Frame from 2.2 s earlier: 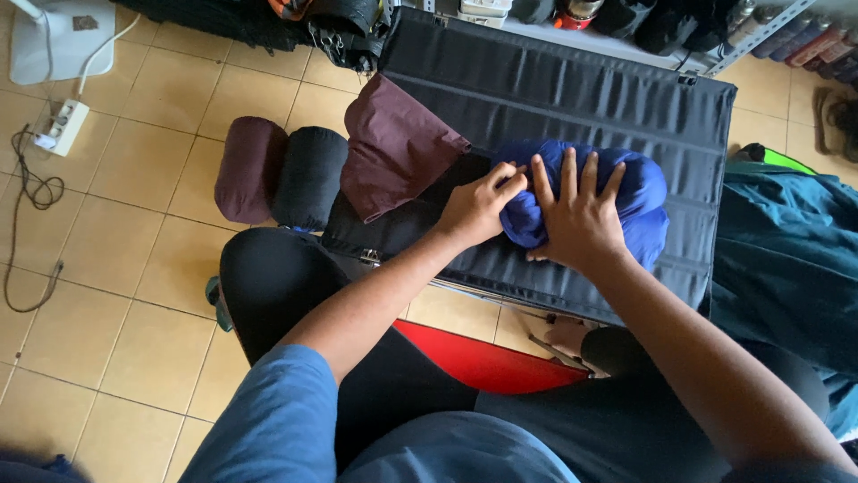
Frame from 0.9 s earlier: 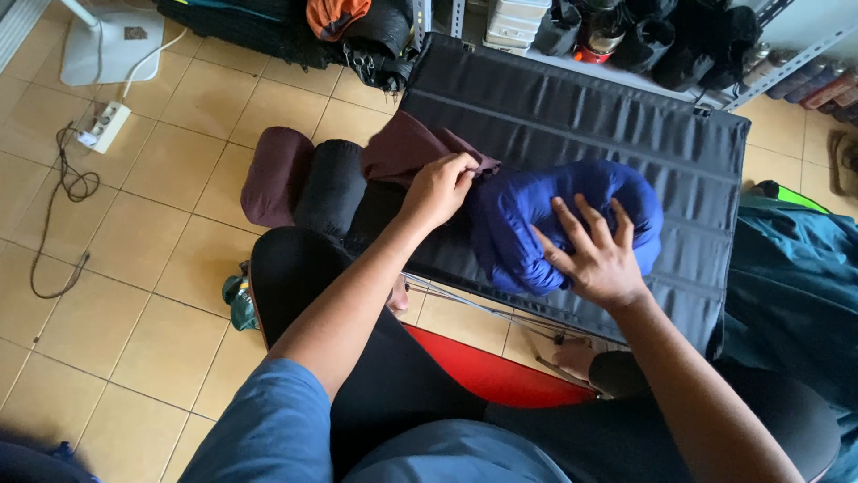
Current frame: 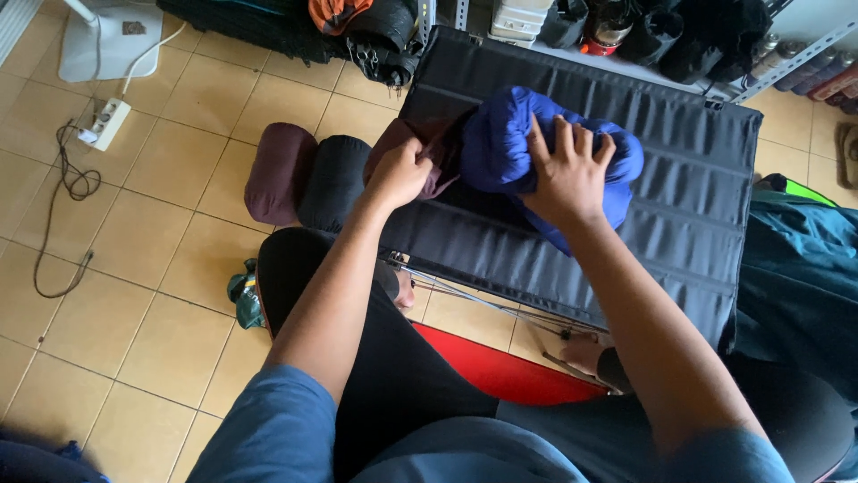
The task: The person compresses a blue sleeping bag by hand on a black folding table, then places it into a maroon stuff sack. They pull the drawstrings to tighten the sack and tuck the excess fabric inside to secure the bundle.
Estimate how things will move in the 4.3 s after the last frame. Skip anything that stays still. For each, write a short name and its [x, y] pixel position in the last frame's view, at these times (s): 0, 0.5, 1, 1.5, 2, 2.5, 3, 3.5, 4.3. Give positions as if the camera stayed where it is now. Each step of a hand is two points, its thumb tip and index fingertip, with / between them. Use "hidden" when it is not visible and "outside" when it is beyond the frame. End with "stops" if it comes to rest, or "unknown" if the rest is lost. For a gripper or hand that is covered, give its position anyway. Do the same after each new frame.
blue sleeping bag: [552, 158] [504, 167] [496, 176] [501, 174] [513, 166] [506, 154] [506, 154] [506, 156] [538, 165]
maroon stuff sack: [416, 157] [405, 146] [425, 129] [412, 131] [416, 133] [407, 121] [414, 114] [415, 113] [435, 117]
left hand: [430, 161]/[427, 159] [406, 152]/[407, 160] [426, 129]/[424, 127] [433, 155]/[445, 145] [446, 183]/[452, 156] [426, 149]/[427, 145] [421, 138]/[418, 130] [413, 155]/[411, 143] [484, 177]/[482, 166]
right hand: [527, 199]/[529, 118] [476, 188]/[461, 141] [472, 197]/[449, 180] [476, 192]/[451, 174] [487, 201]/[458, 138] [478, 189]/[464, 118] [475, 183]/[469, 113] [472, 180]/[474, 105] [498, 122]/[512, 85]

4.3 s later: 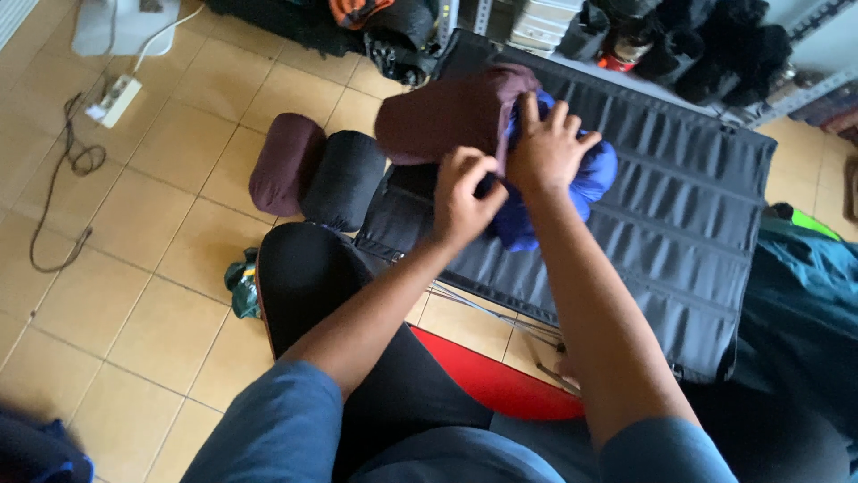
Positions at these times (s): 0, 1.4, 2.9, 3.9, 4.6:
blue sleeping bag: [552, 174] [580, 249] [558, 228] [542, 239] [539, 251]
maroon stuff sack: [453, 118] [479, 130] [473, 139] [452, 142] [443, 151]
left hand: [498, 183]/[497, 171] [463, 131]/[470, 123] [488, 184]/[486, 183] [502, 180]/[491, 183] [500, 161]/[496, 159]
right hand: [515, 127]/[531, 91] [596, 238]/[604, 199] [544, 208]/[597, 160] [523, 228]/[563, 180] [509, 253]/[530, 181]

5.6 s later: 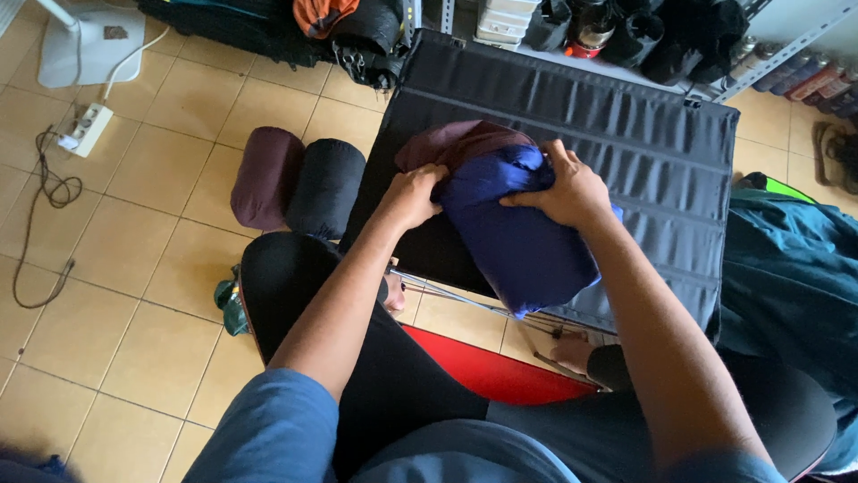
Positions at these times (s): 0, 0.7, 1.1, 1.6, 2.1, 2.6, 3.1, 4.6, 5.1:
blue sleeping bag: [523, 228] [531, 229] [529, 225] [563, 251] [564, 257] [570, 259] [574, 281] [564, 246] [564, 249]
maroon stuff sack: [459, 144] [464, 150] [476, 147] [499, 152] [504, 152] [514, 150] [516, 152] [542, 145] [554, 149]
left hand: [440, 206]/[447, 176] [464, 199]/[483, 189] [450, 206]/[460, 186] [478, 217]/[481, 194] [484, 201]/[483, 192] [487, 208]/[494, 192] [498, 206]/[496, 194] [504, 198]/[496, 186] [502, 202]/[497, 198]
right hand: [507, 203]/[541, 155] [517, 198]/[550, 157] [526, 181]/[558, 151] [565, 203]/[577, 183] [576, 213]/[581, 203] [578, 212]/[572, 202] [582, 213]/[581, 201] [588, 204]/[607, 189] [585, 199]/[614, 181]

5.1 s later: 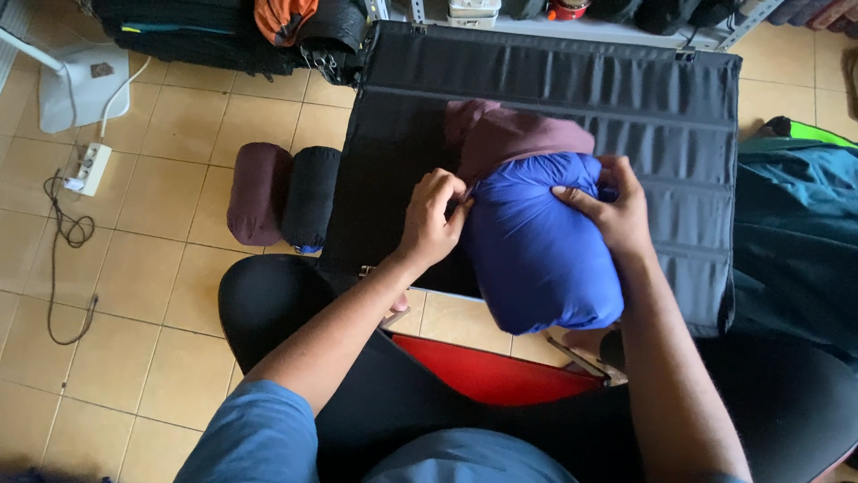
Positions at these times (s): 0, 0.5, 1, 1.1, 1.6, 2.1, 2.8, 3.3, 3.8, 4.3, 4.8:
blue sleeping bag: [543, 241] [540, 238] [535, 241] [541, 240] [540, 221] [525, 231] [512, 242] [542, 162] [514, 193] [514, 197] [510, 218]
maroon stuff sack: [516, 137] [526, 128] [506, 132] [499, 134] [467, 125] [474, 131] [460, 148] [436, 112] [417, 153] [413, 147] [405, 169]
left hand: [470, 201]/[462, 198] [474, 202]/[467, 193] [466, 206]/[462, 202] [476, 217]/[470, 215] [460, 196]/[450, 178] [454, 193]/[445, 185] [454, 222]/[454, 205] [453, 203]/[455, 196] [445, 214]/[443, 223] [452, 144]/[444, 141] [440, 141]/[433, 136]
right hand: [558, 187]/[590, 162] [533, 197]/[577, 158] [515, 202]/[549, 157] [519, 198]/[546, 152] [474, 210]/[471, 163] [460, 244]/[477, 192] [488, 268]/[520, 176] [505, 206]/[479, 161] [467, 216]/[472, 132] [472, 215]/[471, 145] [466, 245]/[451, 188]

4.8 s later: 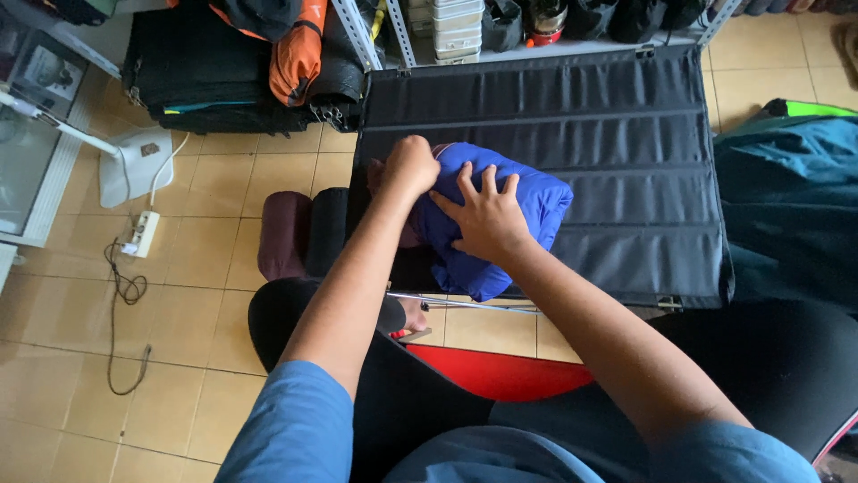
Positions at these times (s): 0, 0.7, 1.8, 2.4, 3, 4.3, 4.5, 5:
blue sleeping bag: [493, 215] [497, 228] [526, 160] [532, 181] [538, 184] [529, 219] [527, 227] [504, 240]
maroon stuff sack: [399, 188] [392, 186] [460, 115] [458, 127] [457, 127] [447, 155] [443, 164] [462, 149]
left hand: [426, 159]/[421, 156] [473, 179]/[468, 181] [470, 197]/[464, 188] [457, 187]/[452, 178] [483, 195]/[475, 192] [473, 216]/[470, 207] [468, 234]/[466, 213] [444, 218]/[444, 206]
right hand: [457, 245]/[437, 195] [457, 256]/[441, 212] [534, 228]/[533, 148] [492, 223]/[484, 152] [481, 229]/[491, 179] [493, 216]/[490, 195] [515, 203]/[535, 144] [500, 208]/[522, 204]

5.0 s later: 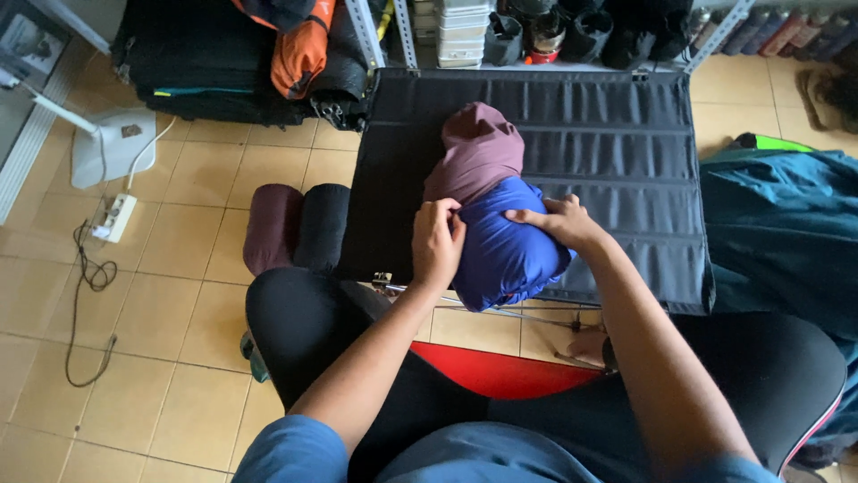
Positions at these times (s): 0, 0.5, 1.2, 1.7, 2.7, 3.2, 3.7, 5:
blue sleeping bag: [509, 244] [524, 200] [533, 206] [535, 212] [517, 237] [511, 235] [506, 240] [496, 252]
maroon stuff sack: [476, 154] [472, 120] [467, 136] [451, 152] [433, 173] [437, 167] [429, 173] [424, 180]
left hand: [453, 220]/[456, 208] [460, 208]/[461, 200] [479, 189]/[473, 182] [482, 204]/[482, 200] [474, 210]/[460, 216] [470, 192]/[460, 190] [460, 201]/[447, 196] [474, 219]/[462, 217]
right hand: [509, 213]/[527, 212] [491, 213]/[511, 152] [494, 232]/[504, 193] [474, 232]/[490, 210] [472, 257]/[480, 205] [485, 249]/[481, 224] [474, 246]/[469, 219] [449, 267]/[464, 225]

